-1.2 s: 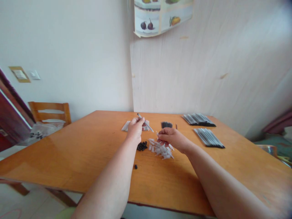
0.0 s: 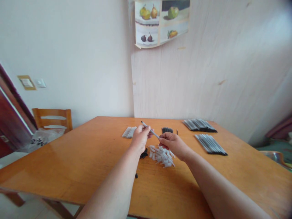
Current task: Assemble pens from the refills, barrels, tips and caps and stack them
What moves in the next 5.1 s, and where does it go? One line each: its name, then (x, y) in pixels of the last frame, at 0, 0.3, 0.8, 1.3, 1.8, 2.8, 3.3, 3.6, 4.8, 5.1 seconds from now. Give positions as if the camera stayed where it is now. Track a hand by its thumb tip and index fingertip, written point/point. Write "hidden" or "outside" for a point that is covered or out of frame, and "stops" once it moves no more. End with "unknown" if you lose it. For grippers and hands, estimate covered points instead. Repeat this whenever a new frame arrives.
clear pen with black end: (151, 130) (151, 131) (152, 131) (153, 131) (161, 134) (206, 133) (209, 142) hidden hidden hidden
left hand: (151, 126)/(149, 128) (152, 126)/(150, 129) (153, 126)/(150, 127) (154, 128)/(153, 127) (160, 136)/(162, 136) (157, 132)/(157, 128) (156, 132)/(156, 129) (156, 132)/(156, 129) (145, 126)/(146, 124) (138, 122)/(138, 119)
right hand: (159, 140)/(160, 142) (160, 139)/(161, 141) (160, 141)/(160, 141) (164, 134)/(165, 139) (165, 135)/(167, 140) (213, 138)/(214, 142) (214, 146)/(214, 149) (212, 150)/(214, 152) (198, 144)/(198, 145) (196, 145)/(197, 146)

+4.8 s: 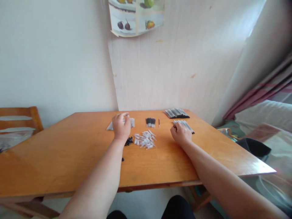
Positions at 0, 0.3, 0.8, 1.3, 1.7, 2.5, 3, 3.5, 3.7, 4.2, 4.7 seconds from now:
small black pen end plug: (123, 159) (123, 159) (123, 159) hidden hidden hidden hidden (118, 155) (115, 148) hidden hidden
left hand: (128, 116)/(128, 115) (120, 114)/(121, 111) (116, 142)/(116, 141) (121, 156)/(120, 154) (124, 160)/(121, 160) (122, 158)/(121, 159) (121, 156)/(121, 157) (120, 154)/(120, 155) (119, 148)/(119, 147) (123, 141)/(123, 140) (117, 122)/(119, 123)

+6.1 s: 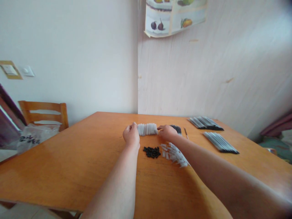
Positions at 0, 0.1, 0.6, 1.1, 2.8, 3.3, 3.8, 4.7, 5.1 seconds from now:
clear pen barrel: (156, 129) (157, 129) (161, 128) (160, 119) (155, 126) stops
black ink refill: (186, 133) (186, 133) (186, 133) hidden hidden (187, 132) (184, 130) (175, 123) (175, 124)
left hand: (135, 123)/(137, 127) (135, 123)/(138, 128) (135, 123)/(138, 128) (146, 124)/(146, 125) (154, 130)/(154, 133) (154, 130)/(154, 133) (154, 130)/(154, 133) (153, 132)/(152, 130) (154, 132)/(152, 131)
right hand: (162, 132)/(158, 130) (161, 132)/(158, 130) (162, 133)/(164, 133) (164, 126)/(165, 129) unknown

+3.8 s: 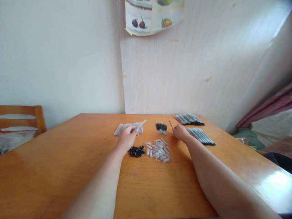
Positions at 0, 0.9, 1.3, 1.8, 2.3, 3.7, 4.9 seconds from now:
clear pen barrel: (139, 126) (138, 126) (139, 127) (142, 132) (144, 131) (141, 128) hidden
black ink refill: (168, 127) (158, 121) (158, 123) (155, 129) (154, 126) (139, 130) hidden
small black pen end plug: hidden hidden hidden hidden hidden (144, 148) (156, 123)
left hand: (138, 129)/(138, 133) (138, 131)/(137, 130) (138, 131)/(137, 130) (138, 134)/(140, 133) (143, 135)/(142, 133) (140, 132)/(139, 131) unknown

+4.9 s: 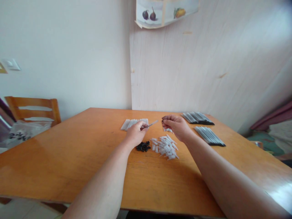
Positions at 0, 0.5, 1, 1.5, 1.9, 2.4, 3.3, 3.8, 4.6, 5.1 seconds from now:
right hand: (164, 121)/(164, 120) (162, 122)/(163, 121) (161, 123)/(162, 122) (161, 124)/(162, 122) (162, 123)/(162, 124) (162, 121)/(163, 125) (162, 119)/(165, 128) (163, 120)/(164, 125) stops

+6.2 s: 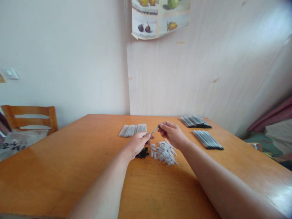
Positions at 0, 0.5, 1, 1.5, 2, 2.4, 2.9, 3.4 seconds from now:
clear pen barrel: (153, 132) (154, 134) (153, 134) (145, 132) (144, 131) (145, 132) (144, 131) (139, 127)
small black pen end plug: (159, 126) (159, 128) (158, 127) (144, 119) (142, 119) (143, 119) (141, 118) (129, 120)
translucent pen cap: hidden hidden hidden hidden hidden (172, 144) (174, 141) (165, 135)
left hand: (151, 134)/(153, 139) (154, 138)/(153, 142) (153, 139)/(152, 139) (150, 132)/(147, 133) (148, 131)/(146, 133) (150, 132)/(146, 134) (148, 130)/(145, 132) (143, 128)/(140, 129)
right hand: (160, 124)/(161, 129) (159, 125)/(161, 129) (160, 124)/(161, 129) (167, 133)/(168, 134) (174, 145)/(174, 145) (174, 147)/(174, 146) (176, 143)/(175, 142) (164, 137)/(168, 136)

